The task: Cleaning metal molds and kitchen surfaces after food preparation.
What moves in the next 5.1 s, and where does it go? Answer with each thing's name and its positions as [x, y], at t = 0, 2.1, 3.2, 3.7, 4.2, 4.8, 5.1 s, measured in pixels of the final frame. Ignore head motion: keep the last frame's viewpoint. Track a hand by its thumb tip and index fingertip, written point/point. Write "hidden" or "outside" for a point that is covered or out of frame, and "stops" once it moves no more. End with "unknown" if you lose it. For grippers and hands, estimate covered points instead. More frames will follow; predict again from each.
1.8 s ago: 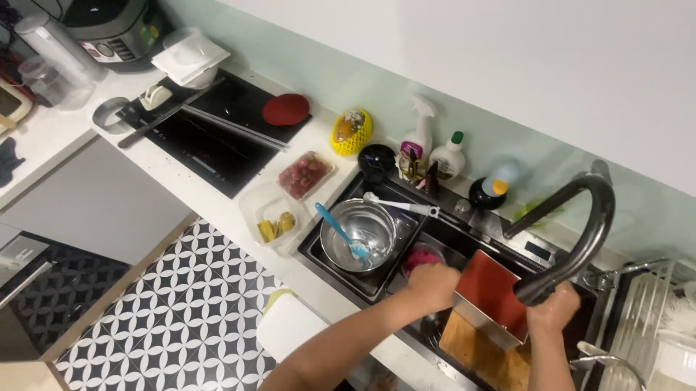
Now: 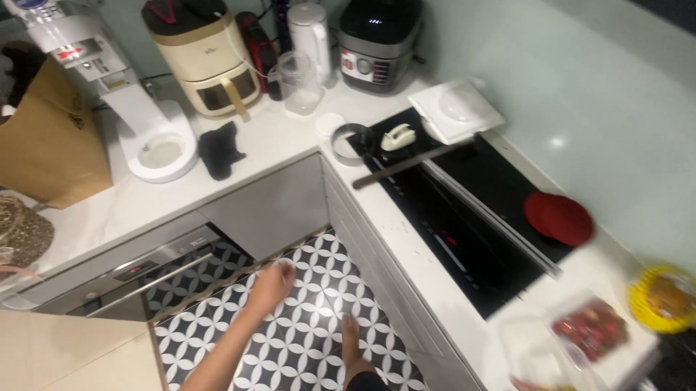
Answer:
long serrated knife with wooden handle: [413, 162] outside outside outside outside outside outside
black cloth: [220, 150] hidden outside outside outside outside outside

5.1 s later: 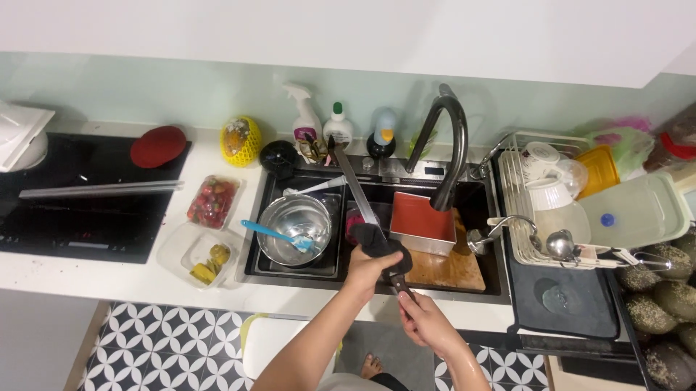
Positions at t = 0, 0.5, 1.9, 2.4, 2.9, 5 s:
long serrated knife with wooden handle: [368, 217] [414, 288] [385, 263] [355, 260] [328, 258] outside
black cloth: [381, 249] [379, 212] [361, 210] [321, 141] [259, 295] hidden
left hand: [401, 255]/[395, 244] [399, 216]/[393, 214] [375, 215]/[369, 206] [339, 150]/[331, 152] [257, 301]/[258, 280] unknown
right hand: [402, 291]/[405, 312] [436, 342]/[437, 365] [421, 339]/[426, 361] unknown

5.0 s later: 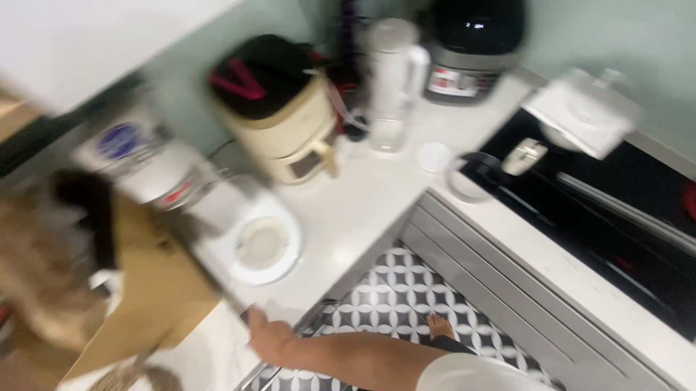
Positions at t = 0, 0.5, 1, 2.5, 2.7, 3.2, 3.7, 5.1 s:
black cloth: hidden hidden [536, 295] [553, 286] [567, 290] [666, 300] outside [618, 229]
long metal bar: [629, 215] [629, 215] [629, 215] [636, 252] [639, 265] outside outside outside
right hand: [252, 343]/[256, 309] [610, 280]/[609, 277] outside outside/[694, 333] outside outside outside outside

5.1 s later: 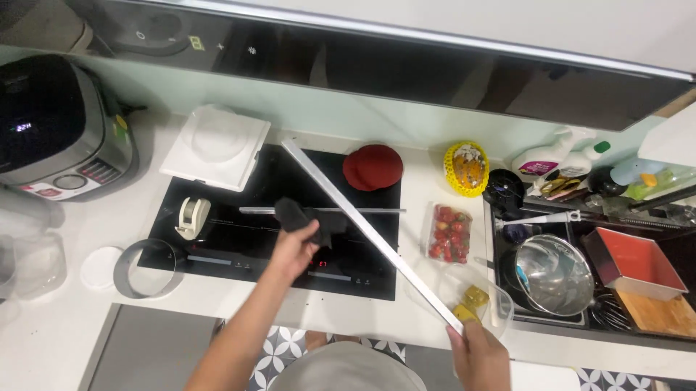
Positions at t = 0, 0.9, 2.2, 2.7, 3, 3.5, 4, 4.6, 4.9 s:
black cloth: [308, 220] outside outside outside outside [232, 346] [279, 303] [306, 286] [313, 281]
long metal bar: [372, 235] [74, 360] outside outside hidden hidden hidden hidden hidden
long metal bar: [323, 211] [323, 211] [323, 211] [323, 211] [323, 211] [304, 207] [302, 220] [286, 229] [292, 227]
left hand: [314, 222]/[310, 211] outside outside unknown
right hand: [448, 332]/[460, 329] [229, 318]/[234, 313] outside outside [266, 273]/[262, 266] [380, 206]/[378, 198] [369, 243]/[376, 242] [338, 292]/[340, 307] [337, 295]/[335, 315]

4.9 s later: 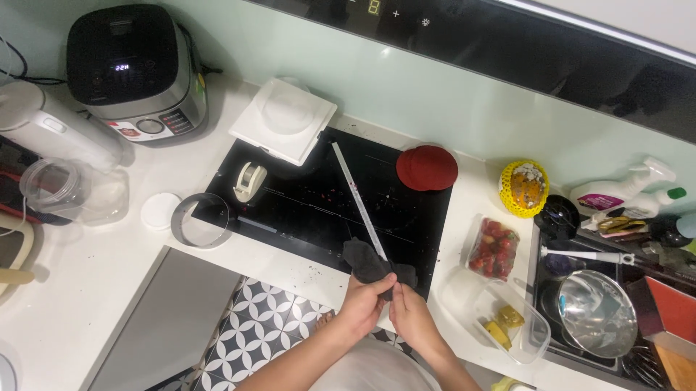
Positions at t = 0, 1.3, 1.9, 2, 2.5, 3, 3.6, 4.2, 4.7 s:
black cloth: [376, 266] [349, 197] [384, 247] [378, 233] [336, 188] [365, 227] [360, 210] [342, 182] [293, 238]
long metal bar: [362, 212] [386, 263] [383, 209] [380, 211] [394, 277] [409, 207] [378, 235] [396, 278] [356, 226]
left hand: [391, 276]/[386, 262] [362, 195]/[362, 190] [402, 258]/[396, 246] [394, 241]/[386, 230] [351, 190]/[343, 184] [366, 225]/[378, 218] [376, 212]/[370, 204] [355, 185]/[344, 179] [309, 240]/[312, 236]
right hand: [395, 284]/[389, 302] [410, 341]/[406, 356] [395, 283]/[392, 291] [397, 289]/[395, 298] [442, 354]/[440, 365] [425, 302]/[423, 312] [406, 310]/[406, 325] [443, 378]/[441, 365] [425, 311]/[425, 306]

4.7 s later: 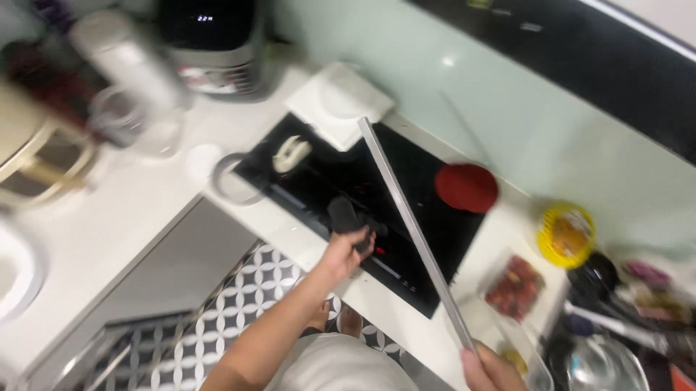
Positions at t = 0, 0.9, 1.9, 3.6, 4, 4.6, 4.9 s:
black cloth: [352, 223] outside outside hidden hidden outside outside
long metal bar: [416, 236] outside outside hidden hidden hidden hidden
round metal ring mold: [238, 179] [238, 179] [238, 179] [343, 178] outside outside outside
left hand: [366, 230]/[369, 228] outside/[111, 380] outside unknown
right hand: [453, 344]/[454, 340] [58, 309]/[42, 290] outside [344, 217]/[349, 215] outside outside outside

